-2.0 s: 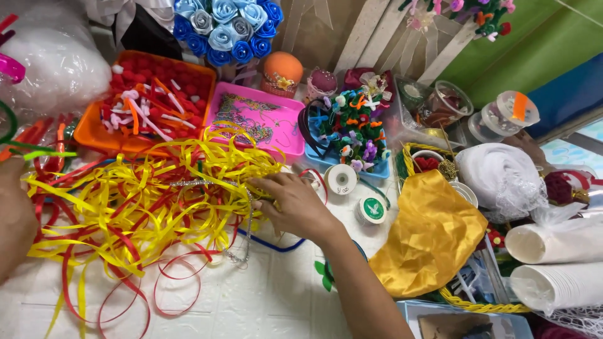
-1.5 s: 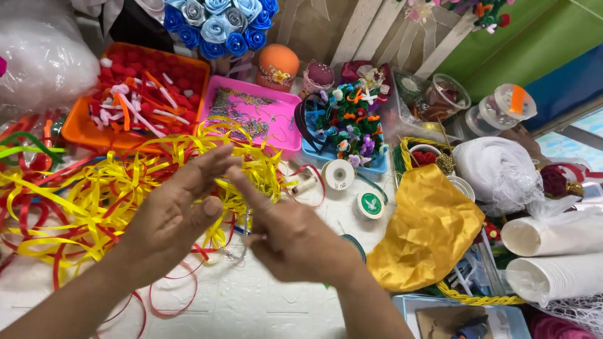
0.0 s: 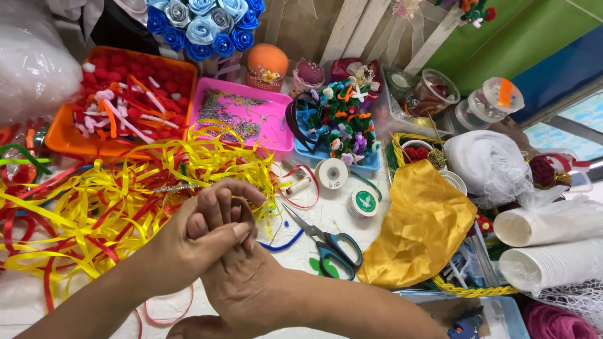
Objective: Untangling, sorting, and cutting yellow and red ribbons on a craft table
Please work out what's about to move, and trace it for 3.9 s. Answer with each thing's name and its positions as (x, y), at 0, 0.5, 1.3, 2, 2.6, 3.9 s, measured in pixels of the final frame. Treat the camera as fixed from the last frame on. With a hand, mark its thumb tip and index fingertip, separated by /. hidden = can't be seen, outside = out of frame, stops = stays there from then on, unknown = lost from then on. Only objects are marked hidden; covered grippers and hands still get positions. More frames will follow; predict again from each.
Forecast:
thin white thread: hidden hidden hidden hidden (313, 203) (299, 178)
left hand: (246, 227)/(260, 203) (260, 324)/(274, 251) (264, 216)/(255, 153) (260, 213)/(255, 155) (294, 212)/(300, 185) (285, 177)/(283, 176)
right hand: (173, 333)/(200, 221) (288, 302)/(317, 275) (319, 216)/(334, 219) (332, 217)/(333, 219) (331, 214)/(333, 215) (310, 178)/(308, 173)

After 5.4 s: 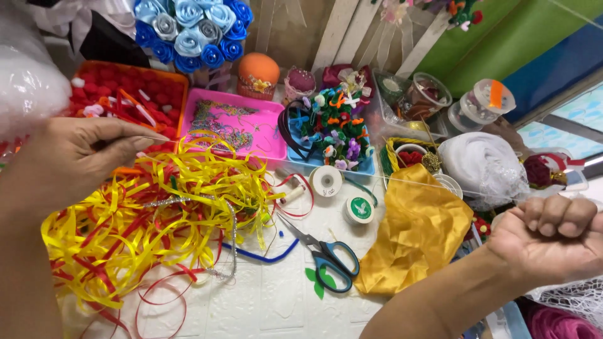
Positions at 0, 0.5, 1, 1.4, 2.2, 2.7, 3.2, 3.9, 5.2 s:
tangle of yellow and red ribbons: (151, 212) (151, 212) (151, 212) (151, 212) (151, 212) (142, 203) (161, 198) (115, 196) (116, 196)
thin white thread: (349, 173) (314, 151) (306, 157) (405, 225) hidden hidden hidden hidden hidden
left hand: (143, 140)/(158, 135) (72, 98)/(88, 100) (63, 95)/(79, 101) (217, 299)/(250, 295) (225, 171)/(224, 162) (235, 191)/(230, 158) (160, 182)/(169, 157) (91, 147)/(99, 132) (54, 125)/(50, 109)
right hand: (596, 213)/(572, 235) outside/(594, 234) unknown

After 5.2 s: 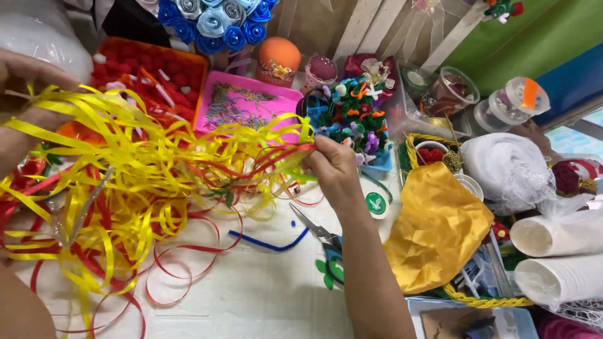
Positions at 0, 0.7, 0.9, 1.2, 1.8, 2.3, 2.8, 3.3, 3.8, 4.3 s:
tangle of yellow and red ribbons: (132, 179) (131, 169) (132, 169) (149, 187) (117, 183) stops
thin red ribbon: hidden hidden hidden hidden hidden (187, 239) (210, 246) (299, 182) (276, 189) (277, 187)
left hand: (75, 104)/(72, 88) (202, 223)/(205, 207) (183, 232)/(186, 210) (157, 163)/(173, 154) (183, 278)/(180, 280) (160, 241)/(156, 245) (197, 253)/(201, 248) (288, 194)/(300, 184) (281, 163)/(267, 151) (262, 144)/(259, 136)
right hand: (307, 152)/(301, 163) (348, 151)/(342, 136) (356, 145)/(352, 130) (341, 148)/(337, 133) (329, 158)/(325, 140) (329, 159)/(324, 142) (330, 157)/(320, 145) (298, 193)/(277, 182) (282, 195)/(276, 193) (285, 188)/(288, 202)

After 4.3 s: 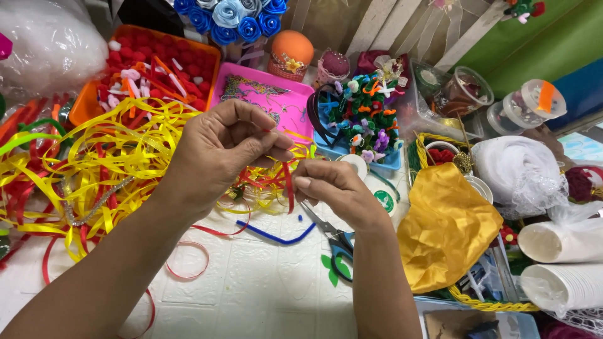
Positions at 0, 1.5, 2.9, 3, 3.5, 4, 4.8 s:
thin red ribbon: (288, 181) (283, 156) (294, 151) (293, 151) (289, 150) (290, 157) (294, 162)
left hand: (276, 137)/(273, 129) (250, 115)/(248, 109) (277, 156)/(285, 152) (277, 154)/(283, 151) (281, 151)/(282, 149) (283, 157)/(286, 154) (288, 166)/(291, 168)
right hand: (296, 182)/(298, 196) (300, 175)/(297, 187) (329, 162)/(314, 117) (327, 160)/(320, 112) (318, 158)/(301, 158) (315, 156)/(304, 159) (318, 161)/(304, 153)

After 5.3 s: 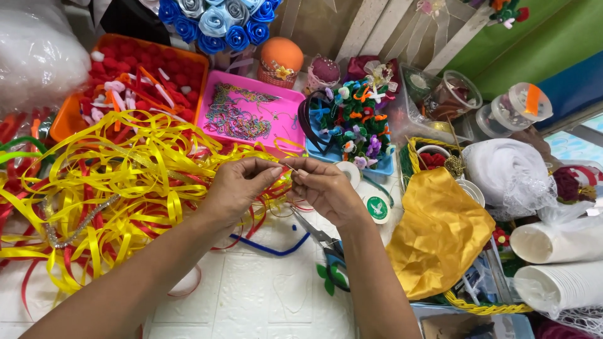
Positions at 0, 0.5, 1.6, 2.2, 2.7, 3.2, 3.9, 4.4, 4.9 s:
thin red ribbon: (285, 169) (286, 170) (292, 176) (295, 184) (288, 188) (248, 212) (263, 190) (256, 193) hidden
left hand: (281, 171)/(284, 167) (283, 171)/(285, 169) (286, 176)/(288, 176) (288, 181)/(292, 181) (277, 170)/(282, 168) (274, 169)/(278, 165) (252, 208)/(253, 207) (241, 207)/(235, 208) (258, 211)/(254, 204)
right hand: (299, 175)/(283, 162) (297, 173)/(287, 158) (309, 178)/(295, 155) (307, 184)/(299, 183) (320, 175)/(311, 174) (355, 165)/(347, 162) (350, 160)/(344, 159) (335, 162)/(327, 160) (342, 154)/(332, 150)

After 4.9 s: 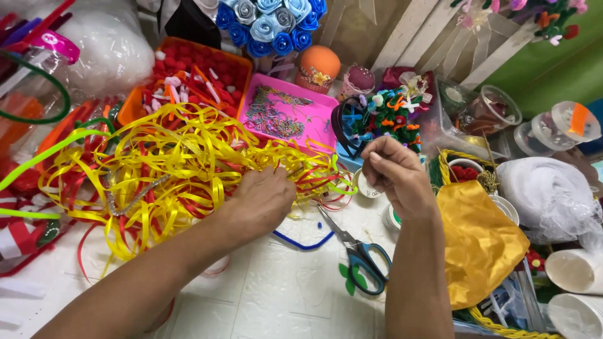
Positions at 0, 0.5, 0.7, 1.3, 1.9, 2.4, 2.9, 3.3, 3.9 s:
tangle of yellow and red ribbons: (179, 165) (179, 165) (179, 165) (184, 170) (192, 164) (184, 163) stops
left hand: (285, 204)/(282, 198) (140, 74)/(138, 66) (105, 109)/(97, 95) (172, 174)/(166, 154) (222, 186)/(226, 163) (217, 224)/(221, 217) (271, 225)/(276, 217) (210, 194)/(214, 199) (235, 207)/(224, 188)
right hand: (372, 155)/(363, 151) (372, 203)/(365, 206) (371, 223)/(361, 224) (354, 229)/(351, 235) (344, 239)/(342, 245) (319, 263)/(319, 261) (305, 219)/(302, 216) (347, 195)/(343, 193) (378, 147)/(377, 146)

